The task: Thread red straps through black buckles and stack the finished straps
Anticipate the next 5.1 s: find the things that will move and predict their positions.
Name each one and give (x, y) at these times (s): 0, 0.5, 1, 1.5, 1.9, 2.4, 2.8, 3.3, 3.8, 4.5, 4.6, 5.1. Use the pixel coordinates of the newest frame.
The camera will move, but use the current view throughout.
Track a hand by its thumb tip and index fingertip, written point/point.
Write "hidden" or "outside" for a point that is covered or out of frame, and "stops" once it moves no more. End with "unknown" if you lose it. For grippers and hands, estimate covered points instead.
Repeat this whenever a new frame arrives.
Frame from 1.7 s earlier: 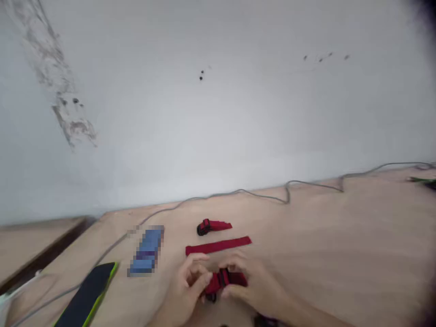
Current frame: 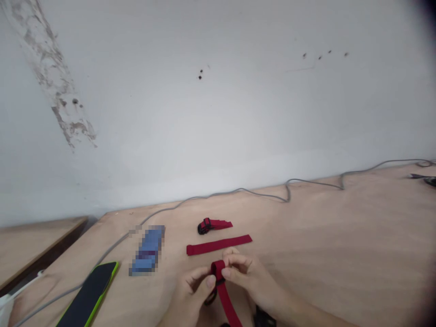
red strap with black buckles: (221, 283) (217, 273) (216, 283) (218, 278) (211, 222) (214, 223) stops
red strap: (219, 244) (219, 244) (219, 244) (219, 244) (219, 244) (218, 244) (221, 249) (215, 277) (212, 286) (214, 286) (213, 286) (218, 283)
black buckle: (264, 319) (264, 319) (264, 319) (264, 319) (264, 319) (264, 319) (264, 319) (264, 319) (250, 302) (234, 283) stops
left hand: (219, 276)/(229, 267) (220, 283)/(212, 266) (217, 290)/(221, 268) (216, 286)/(220, 269) (200, 226)/(204, 224) (200, 245)/(201, 240) (195, 255)/(196, 255) (227, 292)/(234, 273) (229, 291)/(234, 284) (229, 299)/(232, 270) (231, 299)/(234, 273) (228, 288)/(232, 274)
right hand: (221, 268)/(232, 281) (220, 264)/(219, 264) (223, 276)/(226, 285) (232, 285)/(230, 285) (219, 223)/(217, 223) (234, 239)/(231, 233) (247, 247)/(246, 245) (240, 275)/(235, 269) unknown

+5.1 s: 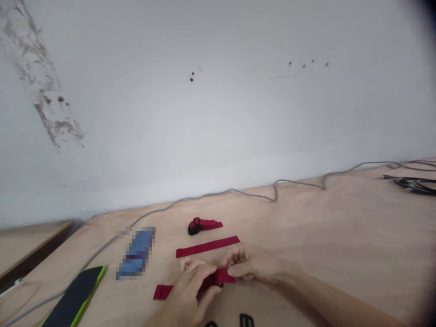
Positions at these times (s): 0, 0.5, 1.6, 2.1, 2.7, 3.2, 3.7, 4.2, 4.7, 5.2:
red strap: (203, 282) (206, 291) (208, 289) (207, 291) (205, 286) (207, 293) (203, 289) (201, 285) (202, 285) (201, 281)
black buckle: (215, 280) (225, 291) (221, 289) (220, 292) (218, 281) (223, 293) (219, 283) (216, 277) (217, 286) (213, 278)
left hand: (214, 286)/(218, 273) (220, 300)/(218, 286) (217, 296)/(218, 281) (219, 300)/(218, 286) (214, 289)/(215, 274) (217, 303)/(221, 285) (213, 293)/(213, 283) (212, 284)/(209, 283) (216, 290)/(212, 289) (206, 286)/(214, 270)
right hand: (226, 279)/(223, 271) (220, 282)/(222, 287) (225, 260)/(228, 268) (240, 304)/(228, 284) (231, 283)/(219, 276) (227, 288)/(224, 285) (222, 283)/(224, 282) (219, 273)/(221, 263) (214, 280)/(231, 287) (218, 266)/(228, 282)

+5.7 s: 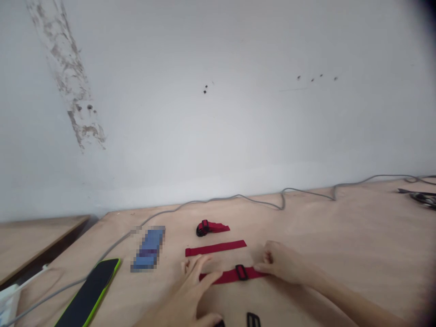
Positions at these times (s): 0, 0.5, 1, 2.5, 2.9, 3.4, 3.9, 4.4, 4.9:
red strap: (227, 275) (234, 272) (226, 283) (218, 284) (218, 288) (209, 274) (216, 282) (216, 288) (211, 279)
black buckle: (241, 272) (258, 259) hidden (219, 281) (218, 286) (216, 283) (215, 281) (214, 278) (211, 279)
black buckle: (219, 323) (194, 290) (207, 280) (208, 299) (205, 287) (201, 275) (201, 270) hidden hidden
left hand: (212, 318)/(222, 272) (196, 305)/(202, 288) (210, 289)/(209, 274) (211, 282)/(206, 276) (215, 285)/(210, 274) (212, 293)/(216, 272) (206, 272)/(206, 262) (215, 284)/(225, 280) (215, 293)/(208, 273)
right hand: (260, 264)/(269, 266) (228, 285)/(221, 276) (217, 290)/(207, 278) (215, 299)/(213, 278) (211, 313)/(207, 283) (217, 278)/(222, 287) (221, 283)/(221, 275) (216, 280)/(221, 285) (216, 276)/(215, 277)

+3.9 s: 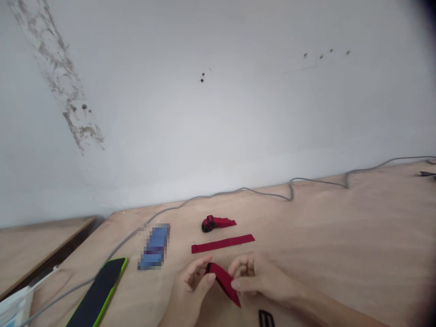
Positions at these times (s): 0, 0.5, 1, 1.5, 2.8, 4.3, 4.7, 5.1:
red strap: (224, 281) (225, 288) (219, 277) (218, 283) (223, 278) (218, 220) stops
red strap: (223, 243) (223, 243) (223, 243) (223, 243) (223, 243) (226, 242) (221, 265) (213, 263)
black buckle: (223, 280) (221, 278) (219, 277) (220, 283) (215, 282) (209, 219) stops
black buckle: (208, 268) hidden hidden hidden hidden (205, 225) stops
black buckle: (266, 319) (266, 319) (266, 319) (266, 319) (266, 319) hidden (261, 285) (237, 254)
left hand: (213, 271)/(213, 259) (223, 283)/(234, 279) (224, 292)/(216, 271) (218, 290)/(222, 267) (219, 292)/(218, 269) (233, 245)/(233, 241) (224, 262)/(218, 264) (210, 259)/(206, 265)
right hand: (230, 281)/(230, 272) (225, 280)/(231, 283) (224, 274)/(223, 275) (223, 284)/(228, 286) (233, 291)/(234, 278) unknown

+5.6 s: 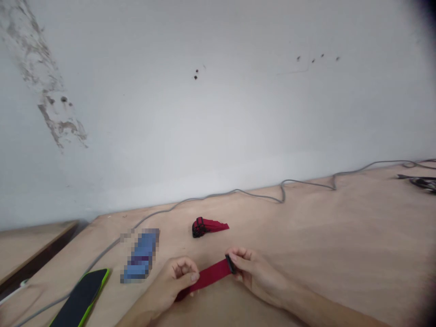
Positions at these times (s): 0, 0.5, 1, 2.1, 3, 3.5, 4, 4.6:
red strap: (206, 277) (213, 279) (205, 289) (206, 297) (239, 274) (228, 283) (224, 284) (224, 291)
black buckle: (230, 264) (222, 275) (213, 285) (221, 295) (258, 263) (256, 264) (252, 268) (254, 273)
black buckle: hidden hidden hidden hidden (194, 302) (197, 291) (205, 286) (207, 294)
left hand: (201, 272)/(196, 279) (210, 277)/(207, 279) (216, 293)/(216, 276) (219, 302)/(210, 311) (192, 299)/(201, 284) (197, 300)/(198, 291) (206, 296)/(209, 276) (206, 281)/(204, 300)
right hand: (229, 255)/(228, 260) (225, 275)/(223, 270) (223, 274)/(224, 274) (221, 295)/(221, 284) (258, 250)/(265, 253) (219, 302)/(210, 294) (213, 298)/(203, 285) (211, 311)/(201, 291)

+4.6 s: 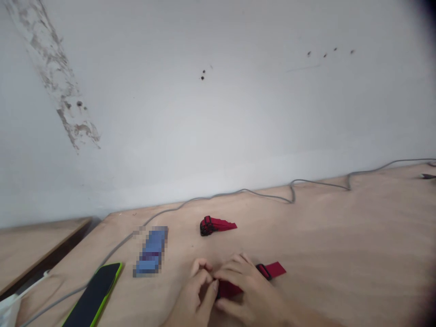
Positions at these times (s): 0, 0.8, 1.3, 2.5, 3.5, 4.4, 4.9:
red strap: (233, 288) (219, 284) (221, 283) (220, 282) (224, 294) (222, 294) (217, 295)
black buckle: (264, 272) (240, 275) (226, 278) (217, 282) (223, 283) stops
black buckle: (217, 290) (211, 299) (216, 299) (209, 294) hidden (209, 311) (209, 300)
left hand: (215, 278)/(214, 295) (215, 276)/(209, 264) (217, 279)/(211, 268) (221, 289)/(224, 274) (221, 293)/(223, 278) (221, 284)/(230, 281) (217, 279)/(223, 288)

